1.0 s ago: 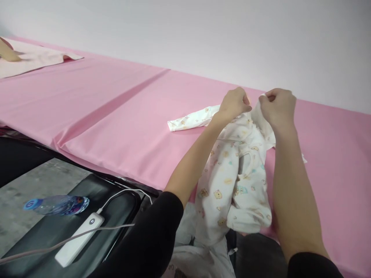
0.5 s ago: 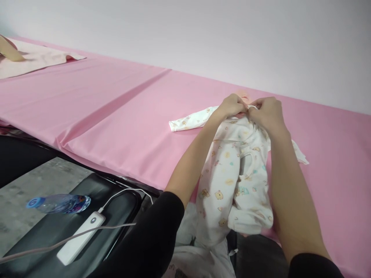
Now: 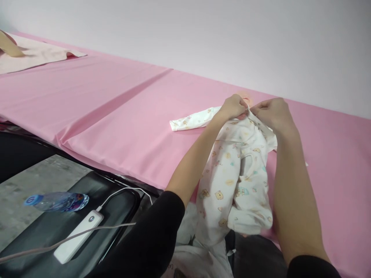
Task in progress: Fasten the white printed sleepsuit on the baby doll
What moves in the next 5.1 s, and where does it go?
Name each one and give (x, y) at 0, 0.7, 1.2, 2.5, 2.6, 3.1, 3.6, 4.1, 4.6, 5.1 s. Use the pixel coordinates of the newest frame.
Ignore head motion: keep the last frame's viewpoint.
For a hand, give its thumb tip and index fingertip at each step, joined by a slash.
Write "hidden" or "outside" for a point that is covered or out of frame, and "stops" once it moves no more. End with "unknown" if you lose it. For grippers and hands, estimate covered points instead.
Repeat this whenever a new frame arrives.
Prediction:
white printed baby sleepsuit: (242, 147) (239, 147) (233, 151) (231, 151) (231, 151) (230, 152) (232, 150) stops
right hand: (254, 110)/(253, 113) (247, 108)/(250, 118) (249, 117)/(246, 118) (253, 118)/(249, 117) (252, 118)/(248, 116) (254, 118)/(252, 117) (256, 118)/(250, 121) (253, 120)/(249, 120) (250, 119)/(247, 120) unknown

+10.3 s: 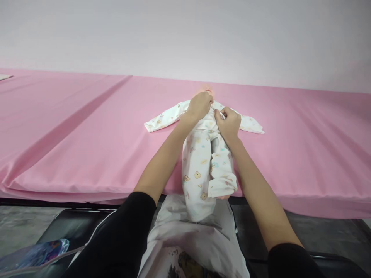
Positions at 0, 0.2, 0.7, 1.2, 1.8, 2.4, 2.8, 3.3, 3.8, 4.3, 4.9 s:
left hand: (211, 103)/(213, 107) (210, 105)/(212, 110) (210, 104)/(211, 102) (212, 115)/(216, 117) (212, 114)/(216, 116) (214, 116)/(215, 116) (217, 116)/(218, 114) (218, 116)/(216, 108) (218, 112)/(215, 105) (217, 117)/(217, 107) (216, 115)/(216, 106)
right hand: (217, 110)/(223, 119) (217, 111)/(223, 119) (213, 112)/(220, 117) (221, 106)/(220, 110) (219, 110)/(221, 112) (220, 112)/(218, 113) (221, 112)/(218, 113) (221, 107)/(221, 120) (218, 114)/(216, 114) (218, 115)/(216, 114) (220, 111)/(219, 111)

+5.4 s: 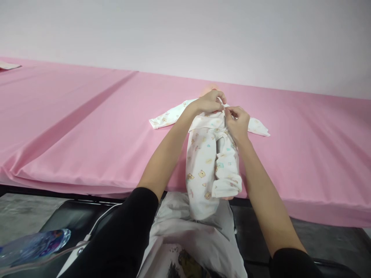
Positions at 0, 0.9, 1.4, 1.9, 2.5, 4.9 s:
left hand: (224, 112)/(225, 106) (220, 129)/(222, 130) (217, 122)/(223, 119) (219, 127)/(224, 127) (217, 133)/(224, 132) unknown
right hand: (227, 110)/(223, 112) (236, 128)/(231, 123) (235, 121)/(233, 124) (232, 124)/(230, 122) (231, 126)/(224, 125) (224, 130)/(229, 135)

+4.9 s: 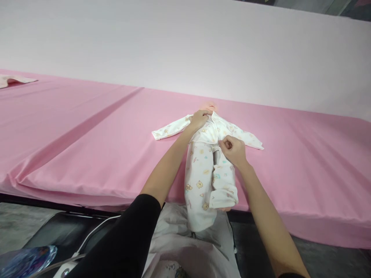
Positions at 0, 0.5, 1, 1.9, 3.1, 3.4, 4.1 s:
right hand: (221, 143)/(226, 148) (223, 133)/(226, 142) (213, 112)/(213, 113) (216, 114)/(213, 110) (213, 114)/(212, 108) (211, 115)/(211, 108) (209, 116)/(208, 108)

